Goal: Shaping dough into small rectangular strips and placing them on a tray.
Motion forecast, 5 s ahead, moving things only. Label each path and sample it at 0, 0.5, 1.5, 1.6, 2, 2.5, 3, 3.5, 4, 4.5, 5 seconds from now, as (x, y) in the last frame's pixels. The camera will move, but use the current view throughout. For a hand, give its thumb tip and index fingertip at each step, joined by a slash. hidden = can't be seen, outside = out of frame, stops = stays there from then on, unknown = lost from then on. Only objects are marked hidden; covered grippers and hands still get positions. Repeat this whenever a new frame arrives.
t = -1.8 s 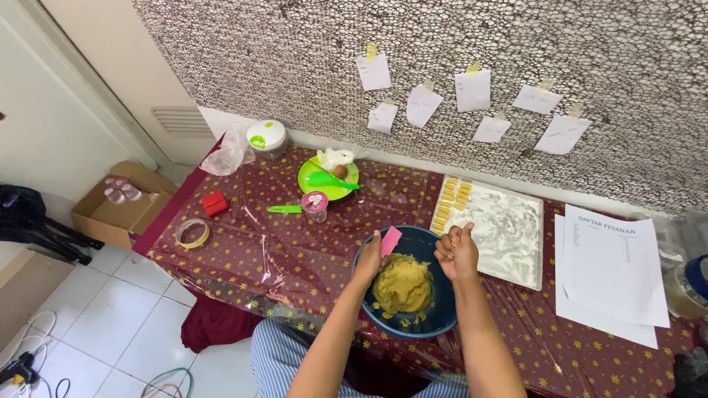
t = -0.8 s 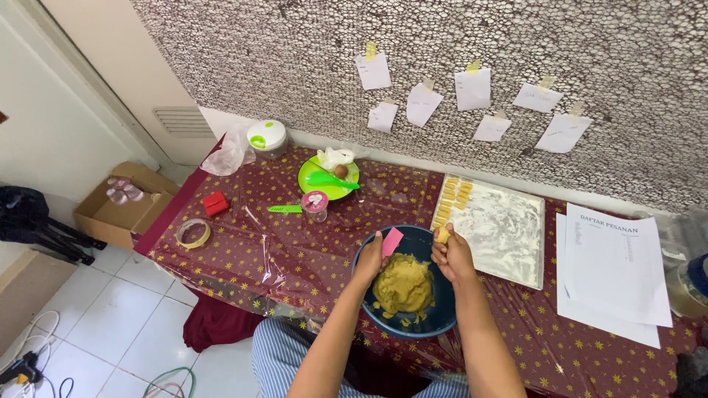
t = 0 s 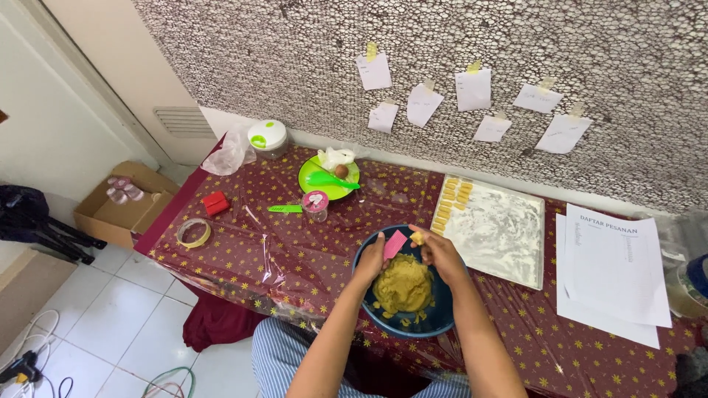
pink plastic spatula: (393, 247) (391, 253) (404, 242) (405, 243) (405, 241) (409, 236) (411, 239) (412, 236) (413, 223) hidden hidden
small piece of yellow dough: (417, 238) (400, 248) (396, 249) (397, 249) (399, 247) (400, 245) (405, 247) (402, 245) (406, 250) (408, 245) (411, 240)
left hand: (382, 235)/(389, 261) (384, 235)/(395, 262) (397, 248)/(401, 254) (399, 247)/(402, 256) (398, 244)/(400, 257) (400, 253)/(406, 248) (404, 254)/(407, 252) (402, 249)/(406, 251) (404, 238)/(405, 250) (404, 224)/(398, 244) (410, 229)/(398, 244)
right hand: (424, 234)/(412, 229) (400, 255)/(402, 243) (395, 253)/(396, 233) (396, 253)/(399, 235) (396, 249)/(399, 236) (404, 241)/(404, 237) (398, 250)/(403, 243) (402, 238)/(406, 244) (413, 220)/(405, 236) (416, 209)/(407, 229) (426, 208)/(410, 217)

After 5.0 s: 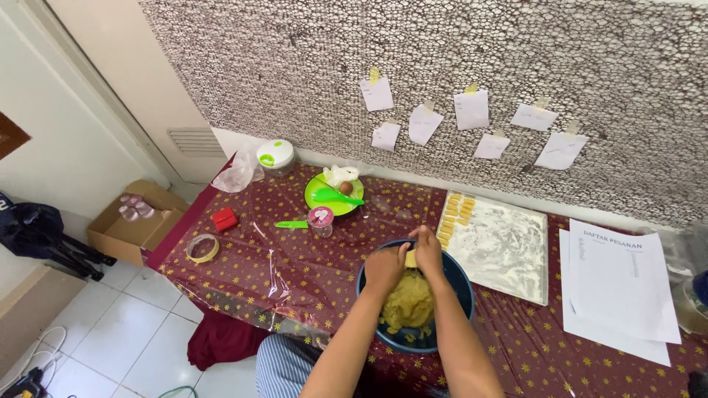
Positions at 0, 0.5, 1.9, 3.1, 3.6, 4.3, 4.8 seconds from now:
small piece of yellow dough: (410, 259) (403, 252) (407, 251) (407, 251) (406, 245) (401, 239) (399, 239)
left hand: (410, 247)/(398, 262) (393, 243)/(394, 260) (397, 243)/(398, 256) (402, 249)/(407, 260) (402, 249)/(407, 260) (386, 236)/(398, 256) (381, 237)/(395, 255)
right hand: (425, 226)/(410, 236) (399, 244)/(400, 244) (413, 231)/(407, 249) (411, 230)/(411, 251) (417, 228)/(412, 246) (390, 247)/(393, 236) (404, 238)/(397, 239)

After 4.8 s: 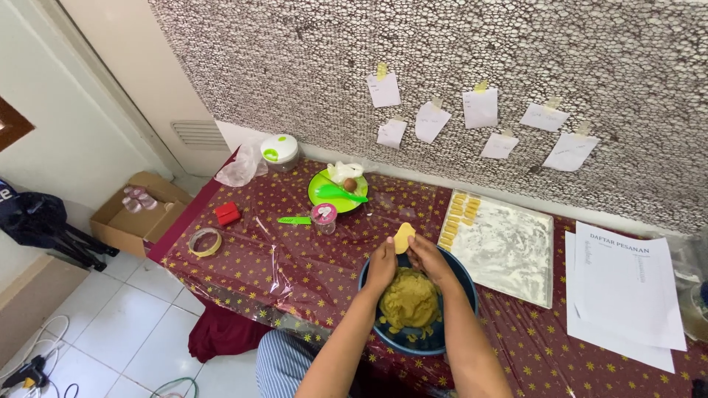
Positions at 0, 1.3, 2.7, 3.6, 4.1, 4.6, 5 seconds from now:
right hand: (409, 237)/(402, 237) (409, 234)/(402, 238) (407, 235)/(401, 236) (400, 240)/(397, 239) (393, 241)/(393, 238) (396, 238)/(402, 244) (398, 236)/(402, 244)

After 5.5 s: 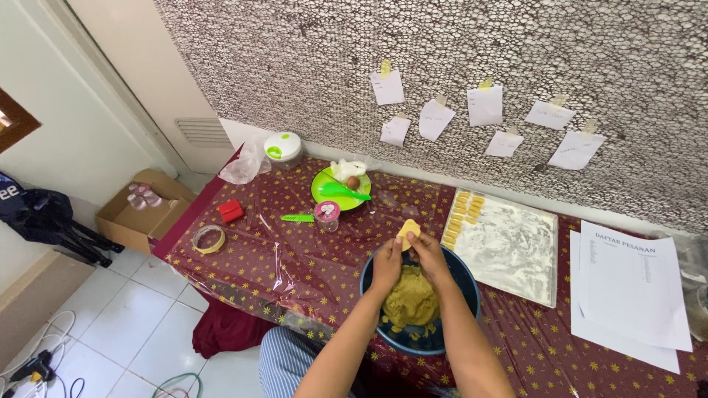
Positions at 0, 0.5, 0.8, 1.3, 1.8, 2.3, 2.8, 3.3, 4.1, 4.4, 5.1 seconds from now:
pink plastic spatula: hidden hidden hidden hidden hidden hidden (399, 256) (397, 255) (393, 253) (394, 261) (397, 282)
left hand: (398, 237)/(405, 253) (395, 239)/(403, 253) (397, 240)/(406, 254) (405, 243)/(409, 251) (402, 242)/(409, 246) (403, 243)/(410, 246) (415, 250)/(412, 247) (401, 239)/(405, 244) (408, 245)/(404, 246) (393, 236)/(403, 245) (399, 238)/(401, 248)
right hand: (409, 230)/(407, 240) (399, 234)/(406, 243) (404, 235)/(408, 243) (404, 236)/(410, 243) (416, 226)/(410, 241) (409, 231)/(413, 240) (408, 230)/(413, 241) (407, 231)/(406, 236) (412, 231)/(410, 237) (411, 232)/(409, 244) (400, 244)/(401, 248)

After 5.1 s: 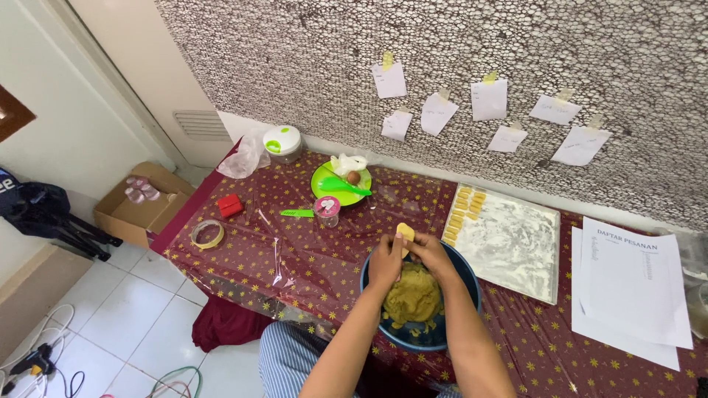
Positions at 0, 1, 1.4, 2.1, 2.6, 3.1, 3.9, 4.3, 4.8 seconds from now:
pink plastic spatula: (397, 277) (398, 272) (399, 272) (400, 275) (403, 276) (405, 275) (406, 278) (410, 281) (411, 283)
small piece of yellow dough: (405, 237) (404, 240) (405, 241) (409, 246) (414, 248) (410, 247) (407, 249) (408, 253) (409, 257)
left hand: (399, 234)/(401, 244) (396, 235)/(400, 240) (400, 236)/(401, 241) (403, 239)/(406, 247) (408, 241)/(409, 250) (399, 238)/(408, 252) (403, 238)/(408, 250) (398, 235)/(409, 254) (405, 237)/(407, 257)

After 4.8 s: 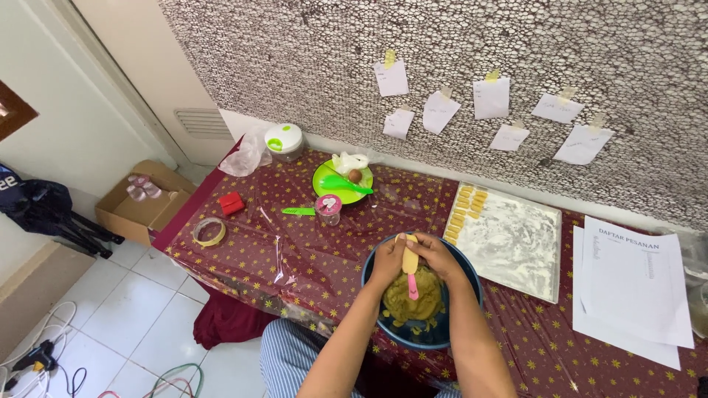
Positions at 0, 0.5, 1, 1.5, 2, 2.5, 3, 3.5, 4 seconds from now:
small piece of yellow dough: (410, 255) (412, 255) (412, 252) (412, 254) (409, 252) (409, 251) (410, 252) (409, 250) (397, 242)
left hand: (406, 235)/(408, 255) (404, 236)/(407, 257) (404, 234)/(408, 257) (405, 235)/(408, 256) (399, 234)/(404, 254) (401, 235)/(404, 251) (403, 235)/(401, 252) (403, 235)/(403, 250) (386, 231)/(394, 243)
right hand: (403, 239)/(404, 245) (408, 235)/(408, 247) (418, 229)/(410, 243) (410, 232)/(404, 242) (402, 242)/(404, 246) (401, 243)/(402, 244) (405, 236)/(404, 247) (410, 229)/(405, 246) (400, 234)/(401, 252)

